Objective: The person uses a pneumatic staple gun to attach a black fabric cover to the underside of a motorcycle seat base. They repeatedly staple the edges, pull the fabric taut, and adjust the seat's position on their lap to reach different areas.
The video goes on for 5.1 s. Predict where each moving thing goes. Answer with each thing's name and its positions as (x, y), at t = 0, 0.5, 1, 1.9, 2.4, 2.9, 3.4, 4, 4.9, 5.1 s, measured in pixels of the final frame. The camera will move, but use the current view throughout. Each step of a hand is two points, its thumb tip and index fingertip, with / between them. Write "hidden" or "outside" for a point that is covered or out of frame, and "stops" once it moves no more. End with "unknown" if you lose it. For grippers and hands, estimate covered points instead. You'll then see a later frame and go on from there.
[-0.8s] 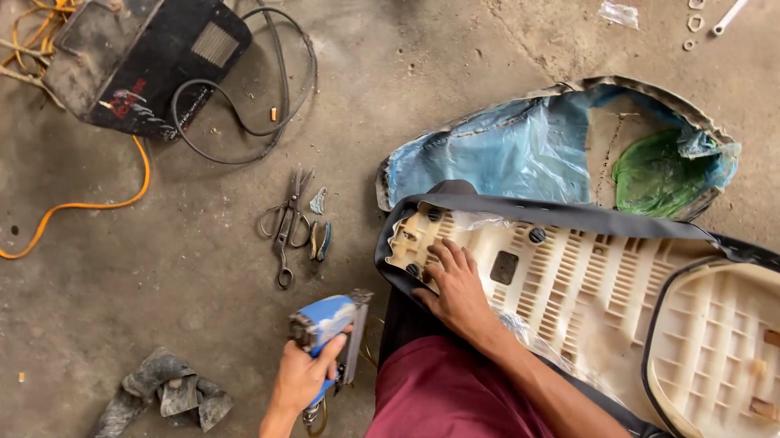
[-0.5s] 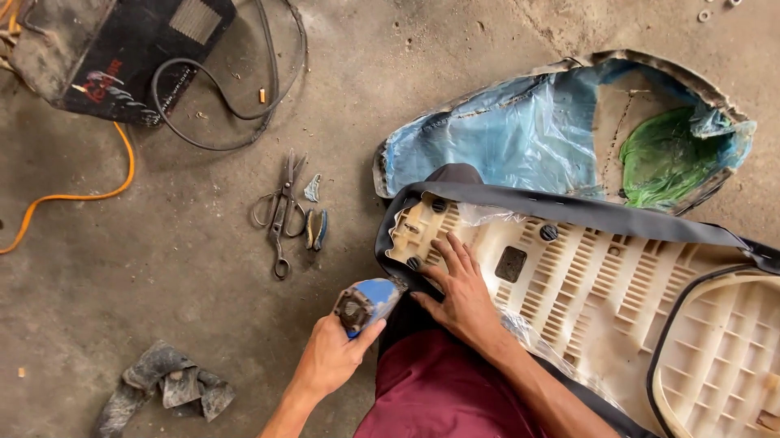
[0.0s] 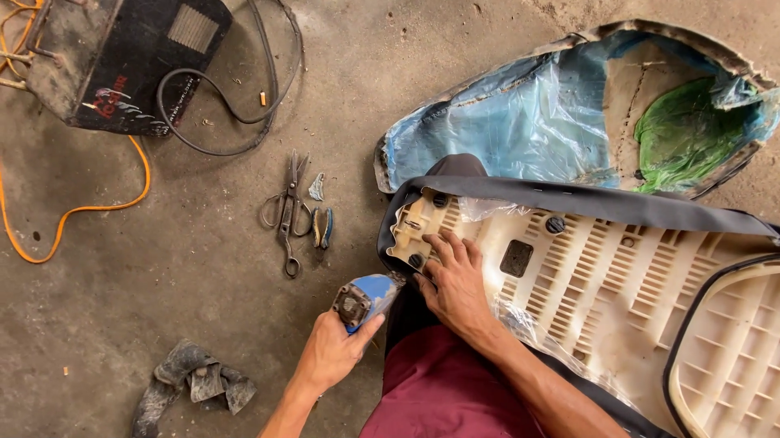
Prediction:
blue pneumatic staple gun: (364, 304) (382, 299) (393, 286) (414, 301) (325, 328) (350, 291) (370, 281) (398, 277) (359, 308) (370, 323)
motorcycle seat base with black cover: (615, 307) (614, 310) (618, 308) (615, 319) (634, 299) (614, 299) (613, 309) (617, 319) (622, 327) (618, 331)
left hand: (381, 316)/(358, 344) (397, 310)/(387, 306) (404, 301)/(384, 271) (417, 318)/(411, 288) (339, 325)/(348, 324) (361, 307)/(358, 272) (375, 298)/(376, 270) (394, 293)/(392, 261) (361, 327)/(369, 290) (371, 341)/(382, 306)
right hand: (415, 277)/(427, 273) (424, 280)/(433, 273) (438, 277)/(449, 277) (441, 289)/(439, 277) (430, 272)/(432, 261) (406, 268)/(424, 264) (418, 272)/(429, 272) (425, 275)/(427, 269) (412, 299)/(424, 298) (417, 308)/(428, 306)

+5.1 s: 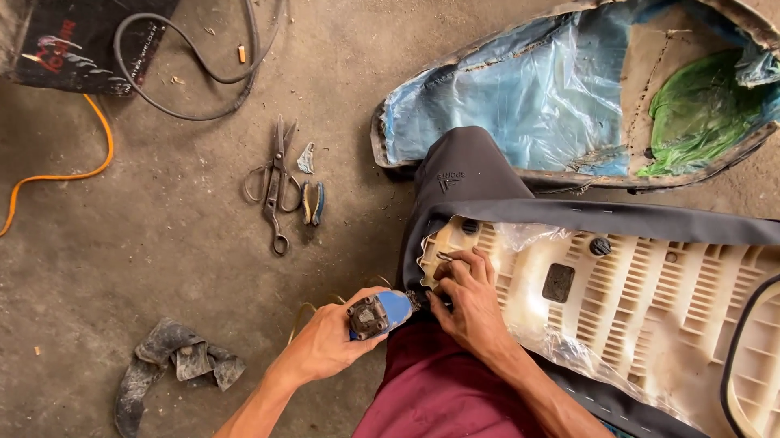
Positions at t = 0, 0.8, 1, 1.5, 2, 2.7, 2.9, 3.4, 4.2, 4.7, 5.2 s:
blue pneumatic staple gun: (380, 314) (370, 296) (385, 304) (406, 291) (372, 293) (406, 284) (398, 274) (370, 287) (405, 275) (307, 263) (333, 275)
motorcycle seat base with black cover: (640, 321) (647, 315) (646, 317) (651, 319) (649, 310) (649, 312) (664, 310) (647, 303) (658, 303) (653, 298) (662, 277)
left hand: (383, 334)/(392, 294) (375, 316)/(370, 317) (386, 324)/(394, 286) (391, 314)/(412, 280) (368, 313)/(386, 274) (391, 297)/(417, 266) (389, 293)/(409, 265) (357, 305)/(381, 261) (391, 283)/(416, 257) (321, 255)/(320, 268) (332, 262)/(323, 270)
right hand: (426, 295)/(438, 292) (436, 294)/(444, 291) (437, 300)/(444, 295) (441, 295)/(443, 289) (425, 288)/(442, 285) (438, 284)/(444, 275) (440, 286)/(452, 289) (437, 305)/(433, 279) (444, 302)/(443, 288) (457, 298)/(448, 290) (598, 397)/(635, 370)

